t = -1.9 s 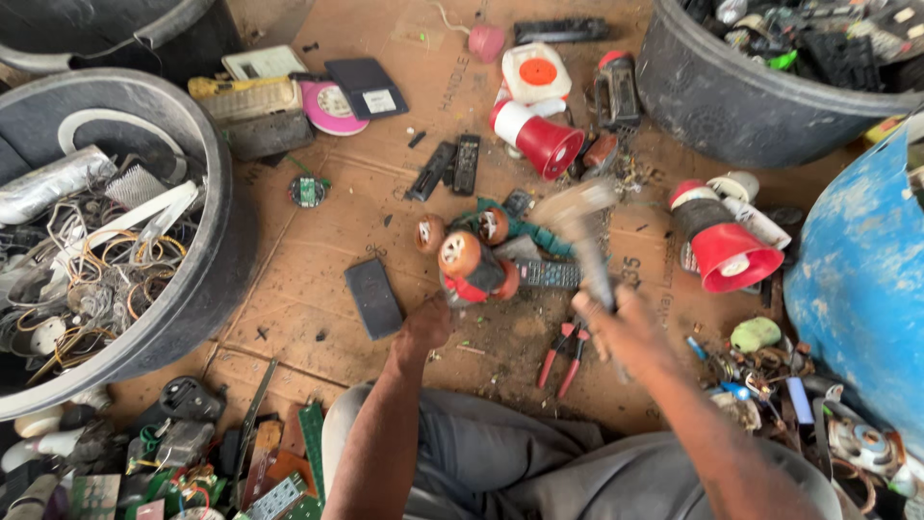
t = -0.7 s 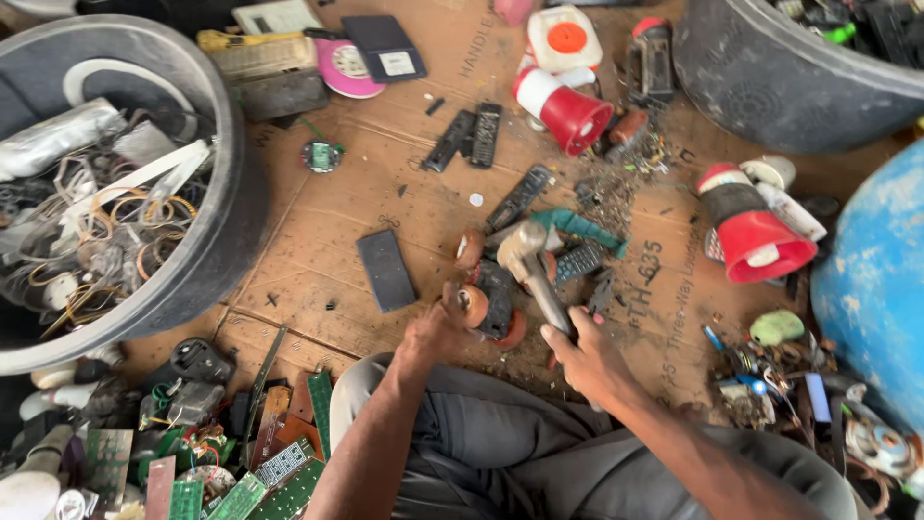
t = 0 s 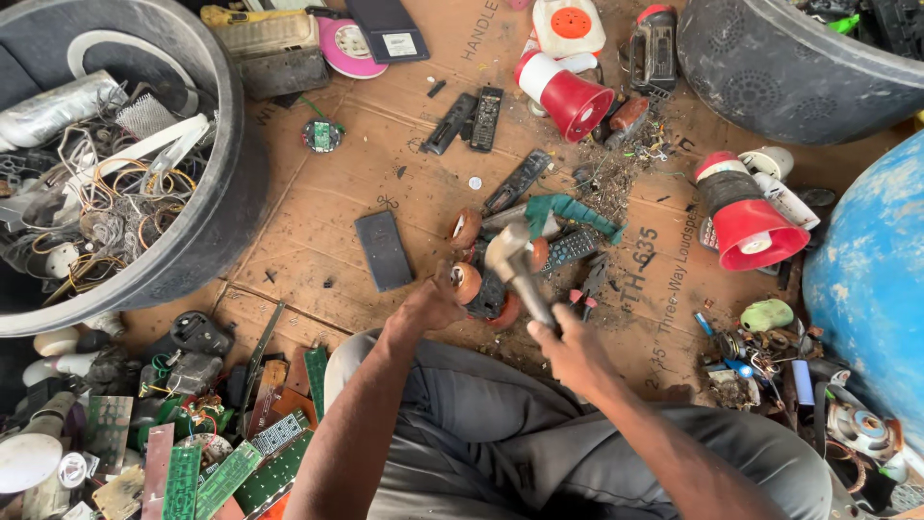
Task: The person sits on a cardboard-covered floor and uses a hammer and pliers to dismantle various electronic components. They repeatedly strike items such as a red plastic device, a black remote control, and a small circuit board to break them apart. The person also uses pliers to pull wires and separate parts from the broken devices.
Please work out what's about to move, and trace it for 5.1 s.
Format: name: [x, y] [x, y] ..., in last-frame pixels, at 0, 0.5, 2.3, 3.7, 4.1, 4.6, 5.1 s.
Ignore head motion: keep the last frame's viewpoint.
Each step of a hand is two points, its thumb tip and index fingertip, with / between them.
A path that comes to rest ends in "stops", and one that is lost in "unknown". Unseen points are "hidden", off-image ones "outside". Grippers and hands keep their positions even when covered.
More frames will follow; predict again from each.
hammer: [523, 282] [712, 236] [534, 289] [708, 333] [522, 236] [541, 271] [546, 277]
red toy car with orange wheels: [488, 289] [488, 277] [496, 242] [500, 244] [497, 245] [498, 251] [490, 242]
left hand: [462, 309]/[439, 258] [462, 308]/[442, 259] [469, 256]/[469, 258] [521, 285]/[483, 265] [516, 286]/[492, 261] [516, 294]/[497, 286] [515, 284]/[490, 275]
right hand: [533, 325]/[546, 329] [641, 307]/[625, 295] [546, 331]/[559, 337] [557, 286]/[562, 282] [538, 279]/[547, 302] [552, 301]/[569, 307] [559, 316]/[567, 305]

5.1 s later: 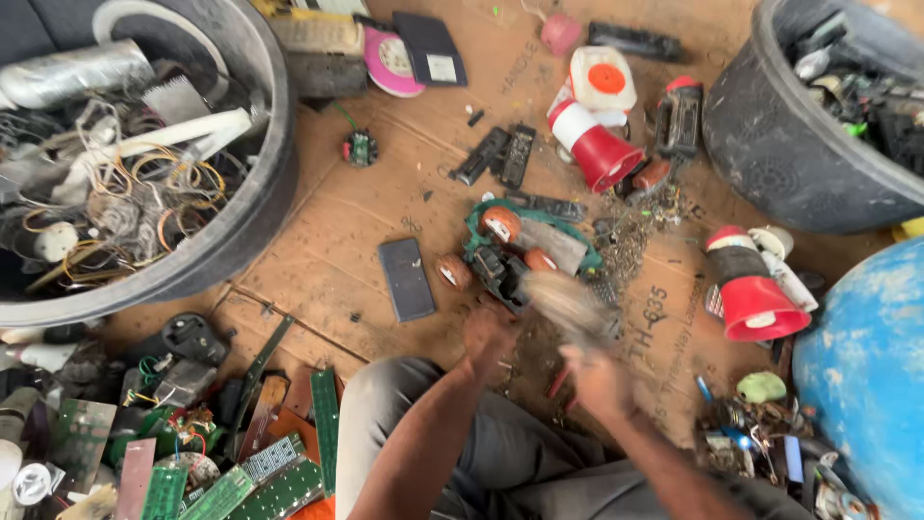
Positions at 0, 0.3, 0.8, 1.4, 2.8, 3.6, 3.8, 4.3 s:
hammer: [575, 321] [554, 311] [575, 285] [618, 323] [688, 369] stops
red toy car with orange wheels: [498, 270] [499, 267] [500, 269] [517, 272] [503, 333] [505, 338] [499, 333] [496, 330]
green cylindrical battery: hidden hidden hidden [486, 254] [627, 315] [783, 414] stops
left hand: [519, 315]/[494, 302] [521, 314]/[493, 292] [520, 316]/[484, 291] [519, 311]/[483, 276] [457, 322]/[500, 293] [470, 327]/[510, 299] [464, 317]/[502, 289] [459, 313]/[493, 281]
right hand: [575, 358]/[581, 347] [568, 342]/[576, 356] [555, 317]/[561, 315] [581, 348]/[586, 361] [635, 325]/[636, 316] [543, 327]/[541, 319] [627, 328]/[631, 315] [530, 343]/[518, 326]

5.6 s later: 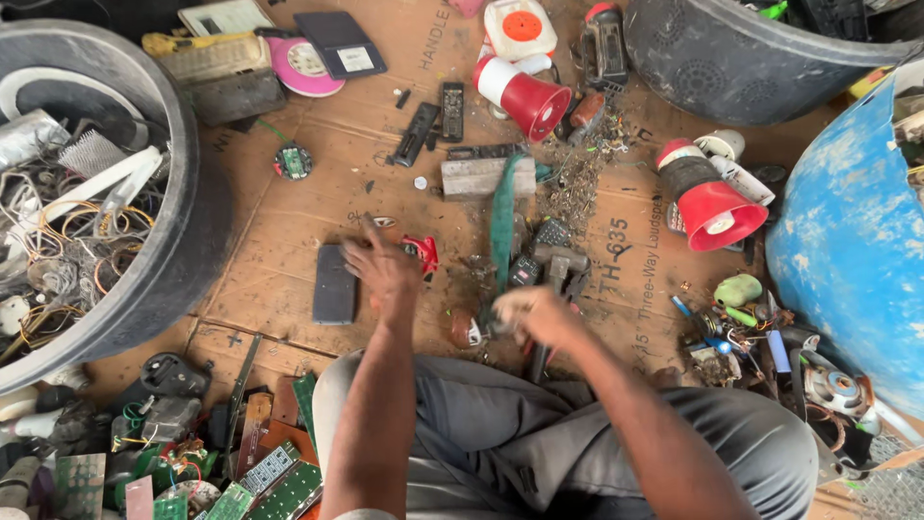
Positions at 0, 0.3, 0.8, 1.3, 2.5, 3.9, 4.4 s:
hammer: [560, 282] [560, 282] [560, 282] [560, 282] [560, 282] [563, 261] [567, 241]
red toy car with orange wheels: [411, 257] [427, 257] [393, 284] stops
toy axle section with two orange wheels: [479, 324] [519, 290] [514, 291] [522, 261] [503, 292] [487, 290] [492, 284]
green fabric strap: [502, 217] [508, 207] [520, 208] [526, 194] [509, 202] stops
left hand: [410, 250]/[363, 208] [507, 298]/[485, 236] [500, 302]/[487, 255] [505, 280]/[497, 242] [507, 255]/[483, 238] [470, 251]/[457, 258] [470, 247]/[460, 259]
right hand: [509, 317]/[499, 313] [546, 261]/[533, 257] [542, 262]/[538, 260] [519, 284]/[525, 273] [553, 310]/[574, 309] [549, 308]/[567, 291] [556, 289]/[575, 289]

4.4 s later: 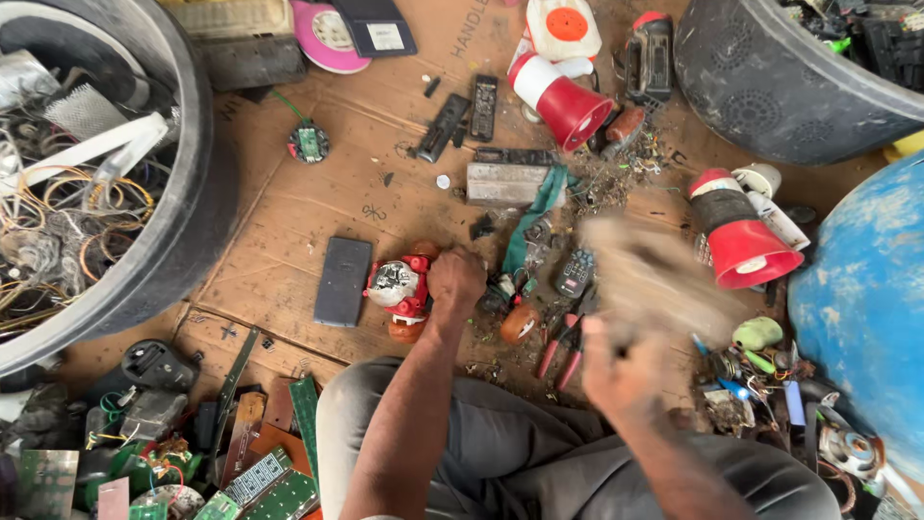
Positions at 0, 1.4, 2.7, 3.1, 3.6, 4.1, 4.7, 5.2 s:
hammer: [642, 296] [768, 338] [601, 290] [644, 327] [625, 346] stops
red toy car with orange wheels: [400, 287] [400, 287] [400, 287] [400, 287] [400, 287] [445, 294] [597, 270] outside
toy axle section with two orange wheels: [505, 300] [507, 299] [507, 314] [536, 286] [573, 342] outside hidden hidden
green fabric strap: [533, 214] [533, 214] [533, 214] [613, 275] [636, 297] [822, 115] [808, 101] [808, 101]
left hand: [478, 254]/[465, 264] [474, 266]/[470, 272] [502, 283]/[487, 276] [491, 278]/[491, 257] [501, 312]/[509, 271] [458, 260]/[432, 240] [492, 256]/[484, 234] [432, 219]/[423, 213]
right hand: [588, 324]/[607, 325] [600, 299]/[619, 280] [604, 328]/[600, 325] [618, 326]/[622, 336] [582, 365]/[592, 315] outside [622, 292]/[624, 260] [583, 236]/[566, 214]

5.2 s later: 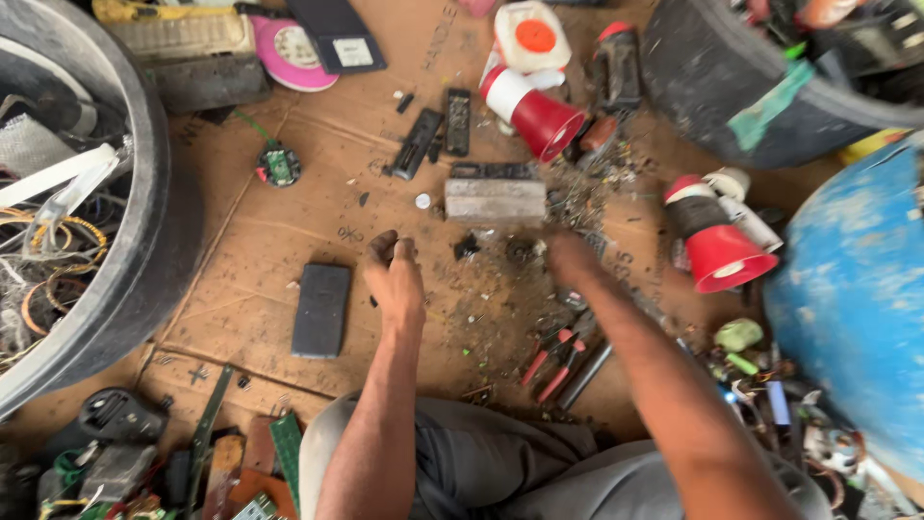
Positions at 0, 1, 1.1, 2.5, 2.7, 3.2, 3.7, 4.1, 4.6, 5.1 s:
left hand: [406, 241]/[396, 233] [439, 285]/[429, 286] [448, 284]/[440, 283] [470, 259]/[459, 253] [477, 275]/[465, 270] [470, 290]/[459, 288] [472, 265]/[474, 237] [484, 258]/[484, 253] [393, 282]/[374, 277] [425, 274]/[411, 274]
right hand: [559, 246]/[541, 225] [594, 379]/[594, 344] [537, 364]/[536, 329] [658, 341]/[653, 339] [577, 337]/[556, 320] [476, 379]/[474, 359] [545, 411]/[531, 395] [535, 303]/[534, 298] [548, 266]/[548, 262] [600, 247]/[602, 241]

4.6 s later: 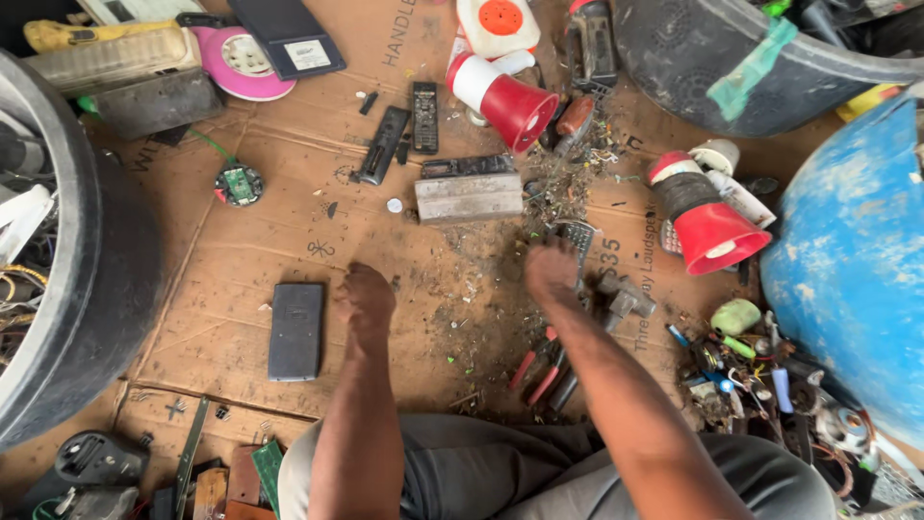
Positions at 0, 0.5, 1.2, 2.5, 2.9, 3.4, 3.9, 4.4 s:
red-handled pliers: [540, 361] [540, 361] [540, 361] [540, 361] [588, 405] [602, 380] stops
flat dark grey rectangular device: [296, 331] [296, 331] [296, 331] [296, 331] [296, 331] [296, 331] [296, 331] [281, 313]
left hand: [375, 279]/[356, 275] [409, 268]/[394, 269] [494, 260]/[495, 257] [443, 285]/[429, 273] [498, 381]/[490, 370] [472, 347]/[465, 335] [439, 302]/[431, 296] [307, 303]/[258, 295]
right hand: [537, 250]/[538, 245] [593, 225]/[595, 218] [739, 27]/[750, 22] [551, 365]/[545, 357] [596, 365]/[594, 373] [521, 378]/[514, 374] [512, 367]/[510, 370] [496, 415]/[467, 408]

